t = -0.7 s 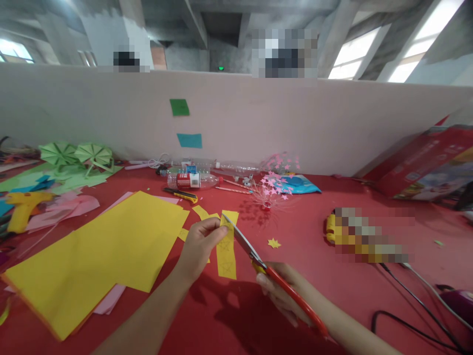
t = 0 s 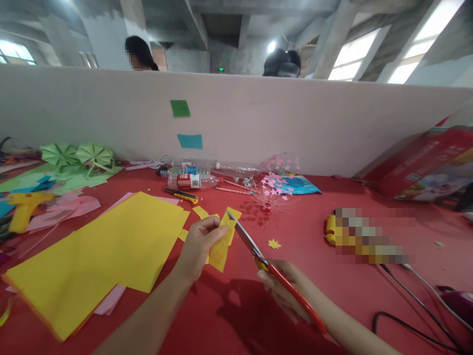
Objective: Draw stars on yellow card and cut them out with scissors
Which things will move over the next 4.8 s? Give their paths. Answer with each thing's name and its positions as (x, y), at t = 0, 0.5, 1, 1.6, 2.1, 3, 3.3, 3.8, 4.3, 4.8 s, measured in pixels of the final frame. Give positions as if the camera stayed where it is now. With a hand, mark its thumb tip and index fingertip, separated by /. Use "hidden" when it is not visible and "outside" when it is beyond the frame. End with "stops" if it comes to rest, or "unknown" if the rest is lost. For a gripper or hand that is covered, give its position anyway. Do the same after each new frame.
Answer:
red-handled scissors: (269, 267) (270, 263) (276, 248) (285, 250) (278, 254) (267, 271) stops
yellow card strip with drawn stars: (221, 244) (222, 222) (244, 255) (246, 244) (240, 227) (206, 205) stops
left hand: (228, 227)/(221, 237) (221, 220)/(217, 221) (242, 253)/(240, 254) (260, 259)/(259, 264) (249, 247)/(250, 260) (220, 222)/(223, 233) (220, 223)/(223, 235) stops
right hand: (248, 272)/(270, 288) (249, 267)/(270, 283) (257, 260)/(272, 271) (267, 259)/(271, 264) (259, 261)/(272, 270) (250, 284)/(273, 292) (251, 281)/(273, 293) stops

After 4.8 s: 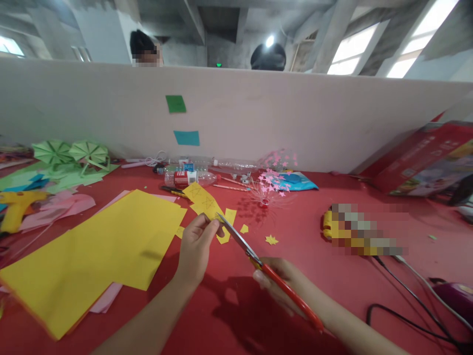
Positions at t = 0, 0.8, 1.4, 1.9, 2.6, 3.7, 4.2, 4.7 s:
yellow card strip with drawn stars: (203, 201) (198, 224) (199, 225) (201, 225) (202, 208) (215, 197) stops
left hand: (216, 220)/(220, 234) (220, 222)/(225, 237) (223, 225)/(226, 238) (223, 225)/(227, 242) (218, 221)/(221, 235) (212, 216)/(213, 227) stops
right hand: (246, 274)/(271, 289) (252, 275)/(262, 297) (252, 276)/(261, 297) (252, 272)/(259, 296) (247, 269)/(264, 291) (243, 280)/(267, 293) (241, 276)/(266, 290) (241, 277)/(263, 290)

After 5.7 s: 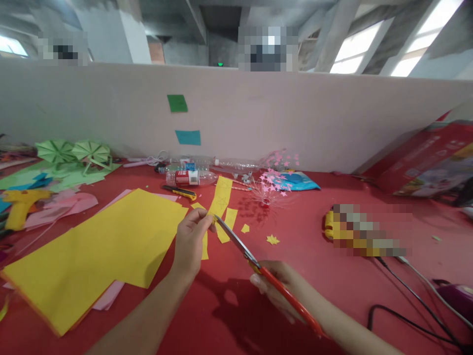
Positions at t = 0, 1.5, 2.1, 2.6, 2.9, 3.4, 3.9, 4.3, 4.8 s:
yellow card strip with drawn stars: (221, 198) (209, 199) (209, 200) (209, 199) (218, 196) (231, 206) (234, 206) (236, 226) (238, 225)
left hand: (210, 215)/(212, 225) (218, 221)/(219, 233) (218, 221)/(220, 235) (217, 221)/(218, 234) (213, 218)/(215, 228) (212, 218)/(215, 227) (217, 219)/(219, 229) (213, 216)/(214, 222) (211, 217)/(213, 226)

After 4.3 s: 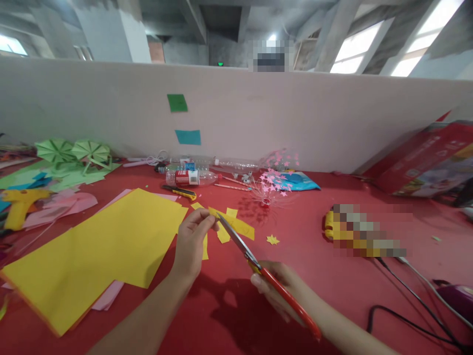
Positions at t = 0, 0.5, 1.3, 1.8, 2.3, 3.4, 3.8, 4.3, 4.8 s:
yellow card strip with drawn stars: (236, 226) (238, 225) (238, 224) (238, 224) (238, 224) (234, 205) (234, 205) (236, 205) (242, 215)
left hand: (213, 216)/(214, 222) (211, 217)/(213, 226) (211, 217)/(213, 228) (211, 218)/(212, 229) (211, 218)/(212, 229) (216, 221)/(218, 236) (216, 221)/(218, 237) (218, 223)/(220, 238) (214, 218)/(218, 231)

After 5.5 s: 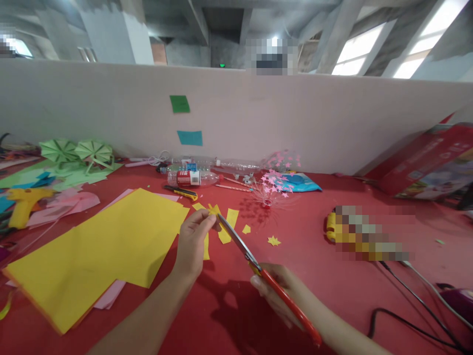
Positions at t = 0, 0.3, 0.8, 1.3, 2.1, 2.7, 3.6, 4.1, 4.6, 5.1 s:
yellow card strip with drawn stars: (224, 226) (229, 235) (230, 235) (222, 230) (220, 230) (220, 229) (238, 230) (232, 242) (240, 239) (242, 231)
left hand: (214, 217)/(216, 225) (214, 218)/(216, 230) (215, 219)/(217, 230) (211, 218)/(212, 231) (212, 218)/(212, 231) (211, 218)/(211, 232) (215, 222)/(219, 238) (214, 224)/(216, 241) (215, 224)/(217, 242) (218, 224)/(222, 240)
right hand: (242, 276)/(267, 293) (248, 278)/(267, 297) (248, 274)/(267, 296) (246, 277)/(266, 297) (243, 280)/(268, 295) (244, 282)/(267, 297) (251, 279)/(270, 294) (249, 281)/(270, 297) (249, 280)/(267, 296) (253, 275)/(267, 297)

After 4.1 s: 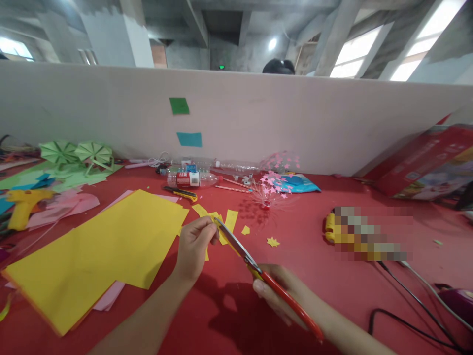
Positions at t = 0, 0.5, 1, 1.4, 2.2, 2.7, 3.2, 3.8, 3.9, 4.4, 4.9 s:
red-handled scissors: (262, 273) (263, 274) (262, 273) (262, 273) (279, 252) (300, 234) (302, 225) (283, 237) (276, 242) (276, 244) (264, 257)
yellow card strip with drawn stars: (231, 243) (239, 240) (241, 232) (243, 232) (242, 234) (270, 225) (275, 221) (254, 232) (248, 239) (241, 253) (201, 220)
small yellow card star: hidden hidden hidden hidden (219, 220) (240, 240) hidden hidden hidden hidden (277, 242)
left hand: (214, 225)/(215, 242) (214, 225)/(216, 243) (217, 225)/(221, 241) (219, 225)/(223, 240) (218, 224)/(222, 239) (237, 242)/(235, 256) (264, 242)/(265, 254) (257, 245)/(255, 256) (253, 245)/(250, 260) (251, 260)/(249, 274) (213, 220)/(218, 232)
right hand: (248, 281)/(269, 297) (247, 280)/(266, 297) (252, 275)/(265, 298) (248, 276)/(264, 300) (260, 255)/(272, 272) (279, 235)/(290, 247) (284, 226)/(292, 238) (266, 240)/(276, 252) (260, 248)/(272, 259) (259, 253)/(272, 263) (249, 269)/(273, 274)

